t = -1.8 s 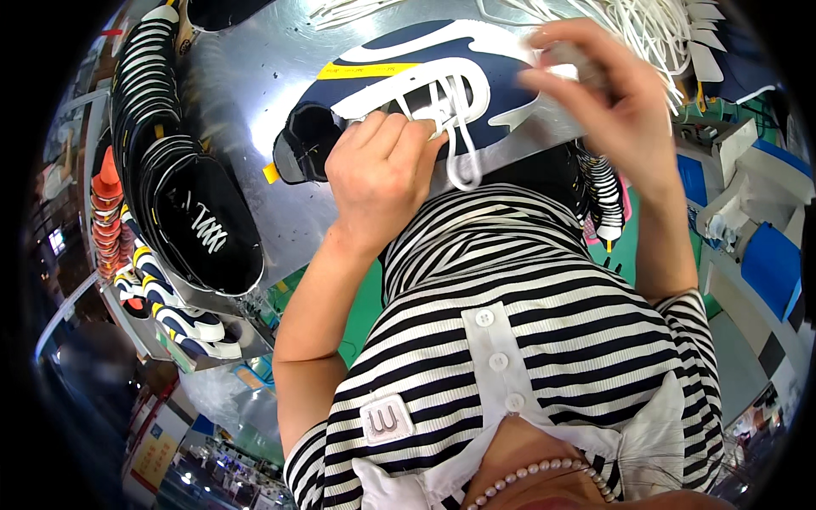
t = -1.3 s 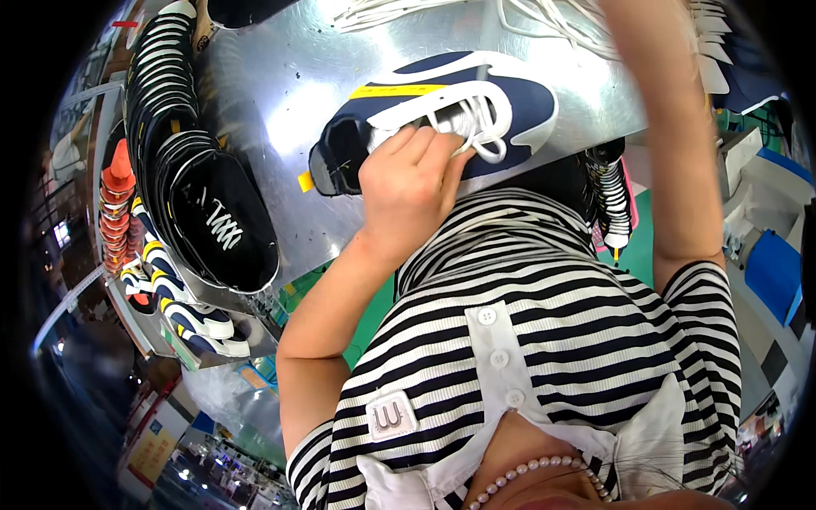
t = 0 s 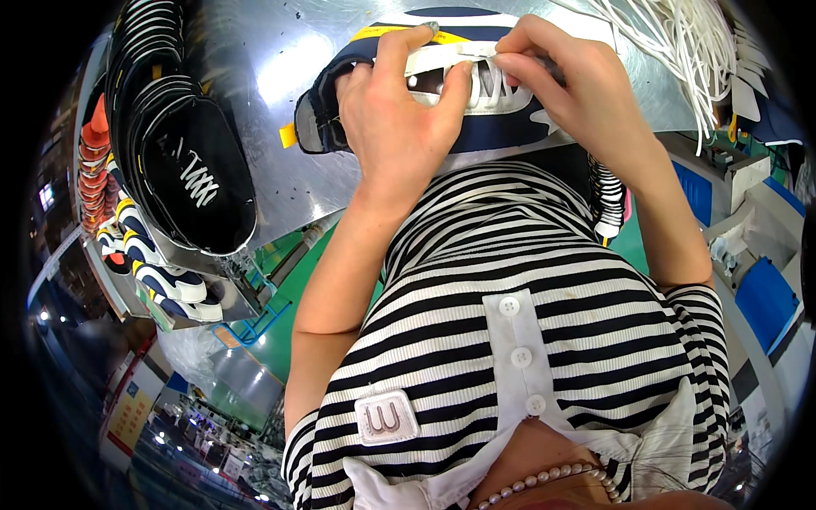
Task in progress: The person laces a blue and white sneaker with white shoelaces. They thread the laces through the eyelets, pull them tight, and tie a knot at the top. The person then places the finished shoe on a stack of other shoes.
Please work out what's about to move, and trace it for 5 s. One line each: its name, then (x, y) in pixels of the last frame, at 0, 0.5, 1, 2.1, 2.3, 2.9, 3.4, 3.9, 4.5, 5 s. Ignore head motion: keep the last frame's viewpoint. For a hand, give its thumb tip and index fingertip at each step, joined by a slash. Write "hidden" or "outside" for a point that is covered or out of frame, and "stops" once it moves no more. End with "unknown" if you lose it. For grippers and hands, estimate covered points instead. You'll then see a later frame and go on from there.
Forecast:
navy and white sneaker upper: (433, 83) (431, 78) (438, 69) (439, 68) (429, 72) (421, 73) (416, 72) (444, 96) (441, 99) (442, 90)
lacing hook tool with wrapped handle: (535, 64) (553, 49) (550, 30) (494, 108) (509, 75) (514, 118) (478, 90) (513, 52) (487, 49) (522, 99)
white shoelace: (485, 84) (462, 70) (458, 63) (468, 59) (458, 61) (458, 58) (442, 55) (479, 96) (474, 100) (476, 82)
left hand: (461, 71)/(430, 39) (432, 63)/(406, 28) (436, 68)/(413, 22) (438, 114)/(424, 94) (431, 106)/(416, 90) (447, 106)/(421, 86) (449, 120)/(438, 94) (456, 145)/(442, 131) (428, 87)/(422, 97) (443, 65)/(433, 69)
right hand: (501, 63)/(509, 56) (521, 55)/(517, 40) (499, 32)/(489, 14) (462, 114)/(468, 109) (458, 88)/(466, 93) (490, 119)/(499, 108) (444, 99)/(455, 87) (489, 47)/(500, 31) (456, 65)/(456, 56) (500, 107)/(492, 87)

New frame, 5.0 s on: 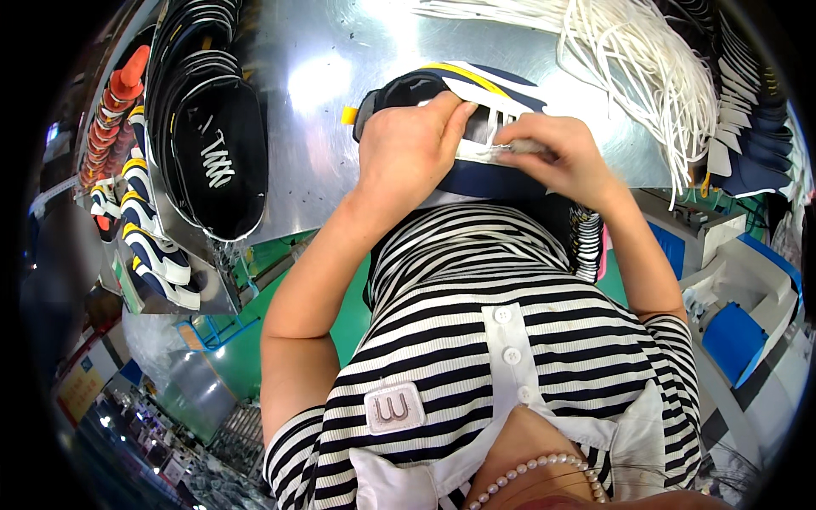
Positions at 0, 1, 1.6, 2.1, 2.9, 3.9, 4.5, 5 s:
navy and white sneaker upper: (462, 130) (269, 167) (218, 142) stops
navy and white sneaker upper: hidden outside outside outside (415, 104) (429, 76) (443, 77) (431, 86)
lacing hook tool with wrapped handle: (525, 148) (526, 95) (491, 2) outside (514, 86) (512, 99) (518, 107) (529, 83)
white shoelace: (491, 127) hidden (212, 154) stops
white shoelace: hidden hidden hidden hidden (503, 110) (494, 119) (497, 119) (492, 140)
left hand: (468, 109)/(458, 111) (309, 166)/(297, 152) (289, 83)/(258, 66) outside (340, 129)/(330, 111) (454, 70)/(465, 68) (474, 80)/(476, 67) (478, 90)/(485, 78)
right hand: (506, 152)/(503, 134) (499, 97)/(497, 92) (478, 3)/outside outside (492, 79)/(492, 78) (482, 93)/(479, 97) (513, 102)/(506, 98) (499, 81)/(507, 73)

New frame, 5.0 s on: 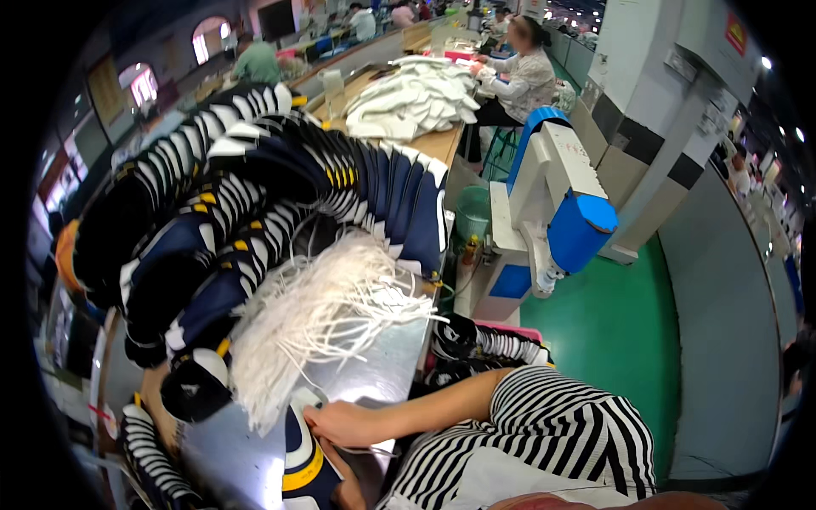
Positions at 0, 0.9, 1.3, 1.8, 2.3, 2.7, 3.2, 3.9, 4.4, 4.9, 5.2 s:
navy and white sneaker upper: (303, 459) (284, 443) (289, 442) (284, 439) (248, 437) (308, 455) (312, 453) (314, 456) (318, 455) stops
lacing hook tool with wrapped handle: (322, 414) (310, 385) (322, 401) (338, 421) (433, 420) (316, 409) (301, 398) (297, 393) (362, 427) (362, 426) (353, 432)
white shoelace: (351, 446) (330, 451) (333, 432) (332, 437) (331, 421) (329, 436) (324, 427) stops
left hand: (317, 439)/(315, 426) (294, 447)/(291, 440) (298, 441)/(300, 440) (319, 452)/(304, 446) (276, 460)/(262, 456) (327, 459)/(317, 453) (337, 449)/(327, 439) (332, 443)/(329, 443) (329, 437)/(324, 444) (330, 436)/(328, 444) (339, 445)/(329, 438)
right hand: (316, 427)/(314, 418) (305, 414)/(304, 387) (312, 411)/(309, 385) (328, 431)/(333, 430) (430, 438)/(424, 433) (315, 425)/(310, 421) (295, 414)/(285, 407) (294, 408)/(288, 399) (350, 435)/(354, 431) (350, 436)/(355, 431) (353, 434)/(349, 426)

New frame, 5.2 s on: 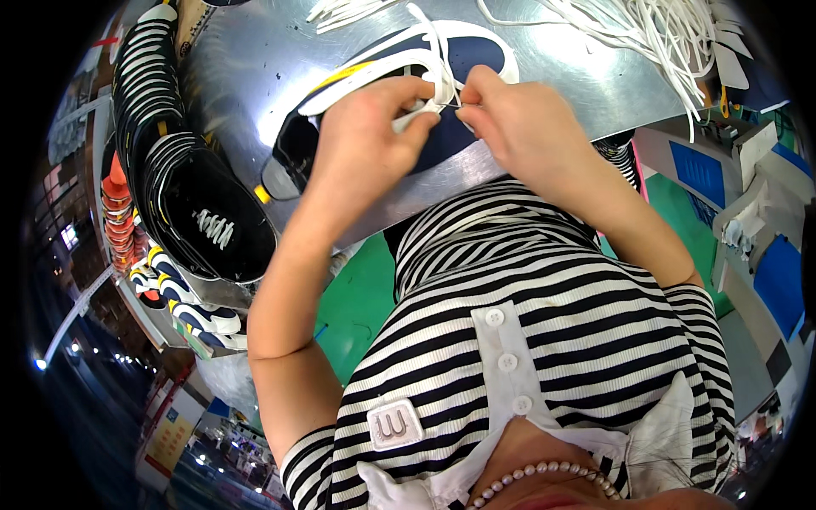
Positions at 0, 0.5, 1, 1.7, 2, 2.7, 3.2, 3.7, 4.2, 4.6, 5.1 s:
navy and white sneaker upper: (395, 105) (377, 103) (378, 104) (380, 106) (421, 88) (401, 80) (399, 88) (395, 89) (384, 115) (368, 121) (374, 132)
lacing hook tool with wrapped handle: (474, 110) (555, 27) (521, 47) (501, 46) (566, 28) (538, 34) (487, 39) (480, 45) (467, 58) (430, 116) (440, 116)
white shoelace: (440, 70) (451, 99) (452, 161) (442, 157) (320, 104) (443, 95) (466, 112) (457, 107) (445, 126) (429, 150) (425, 148)
left hand: (435, 111)/(428, 90) (418, 158)/(429, 132) (428, 119)/(418, 125) (405, 98)/(406, 95) (173, 184)/(170, 183) (399, 109)/(394, 105) (427, 89)/(403, 42) (437, 81)/(419, 22) (409, 123)/(388, 63) (394, 133)/(376, 113) (385, 134)/(377, 128)
right hand: (472, 112)/(476, 98) (532, 33)/(528, 7) (464, 62)/(488, 25) (454, 80)/(474, 42) (520, 50)/(527, 18) (492, 34)/(513, 25) (466, 49)/(478, 46) (460, 52)/(473, 44) (450, 71)/(428, 56) (432, 120)/(396, 109) (428, 135)/(417, 125)

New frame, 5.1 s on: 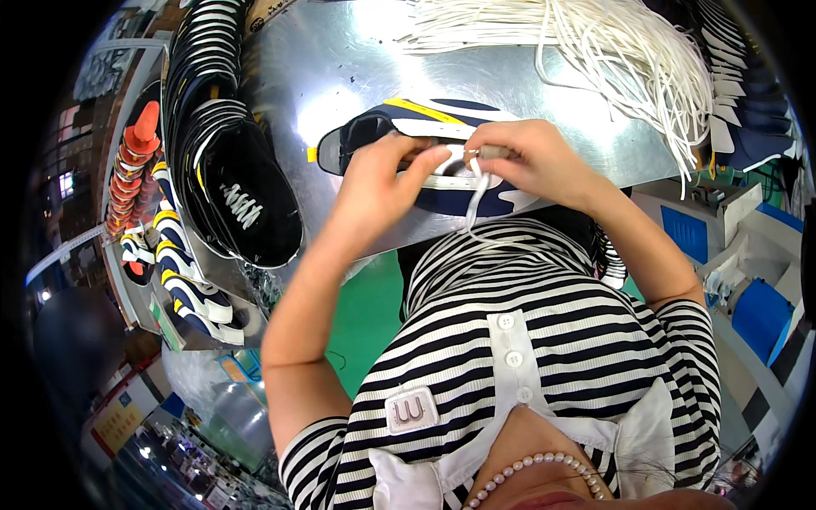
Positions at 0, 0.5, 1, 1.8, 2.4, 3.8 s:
navy and white sneaker upper: (433, 153) (441, 123) (450, 119) (453, 130) (445, 132) (448, 139)
lacing hook tool with wrapped handle: (492, 152) (551, 117) (532, 171) (543, 145) (531, 139) hidden
white shoelace: (474, 176) (500, 140) (493, 149) (503, 163) (499, 160) (493, 132)
left hand: (446, 156)/(434, 151) (457, 119)/(466, 137) (458, 125)/(459, 137) (492, 140)/(481, 129) (477, 138)/(476, 135) (418, 186)/(403, 179)
right hand: (479, 165)/(471, 156) (521, 116)/(507, 116) (500, 166)/(501, 172) (517, 140)/(524, 125) (509, 140)/(517, 133) (482, 78)/(485, 68)

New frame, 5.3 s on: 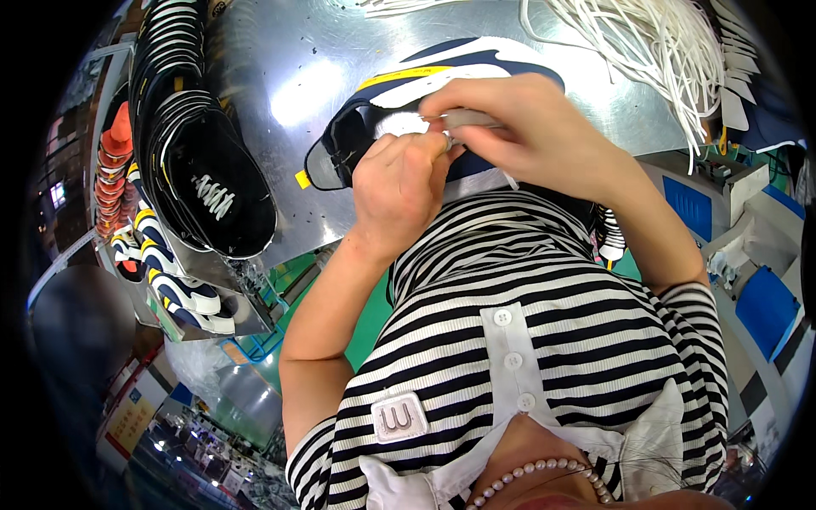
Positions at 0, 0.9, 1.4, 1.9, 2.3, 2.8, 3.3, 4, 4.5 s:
navy and white sneaker upper: (431, 108) (409, 134) (407, 133) (420, 124) (441, 108) (435, 110) (445, 107) (463, 89) (436, 95)
lacing hook tool with wrapped handle: (469, 120) (458, 62) (494, 111) (484, 100) (520, 60) (497, 53) (503, 47) (505, 134) (528, 77)
white shoelace: (459, 140) (465, 129) (457, 133) (465, 128) (474, 104) (470, 97) (477, 89) (475, 91) (473, 84)
left hand: (454, 153)/(440, 143) (439, 114)/(397, 94) (428, 113)/(393, 97) (428, 125)/(401, 90) (416, 120)/(399, 80) (452, 82)/(360, 45) (464, 89)/(397, 39) (462, 118)/(453, 89) (459, 114)/(448, 96)
right hand: (465, 122)/(451, 108) (426, 86)/(425, 85) (464, 112)/(469, 94) (471, 108)/(476, 89) (487, 63)/(494, 50) (475, 57)/(482, 50) (487, 45)/(491, 41) (486, 140)/(493, 130) (495, 89)/(489, 78)

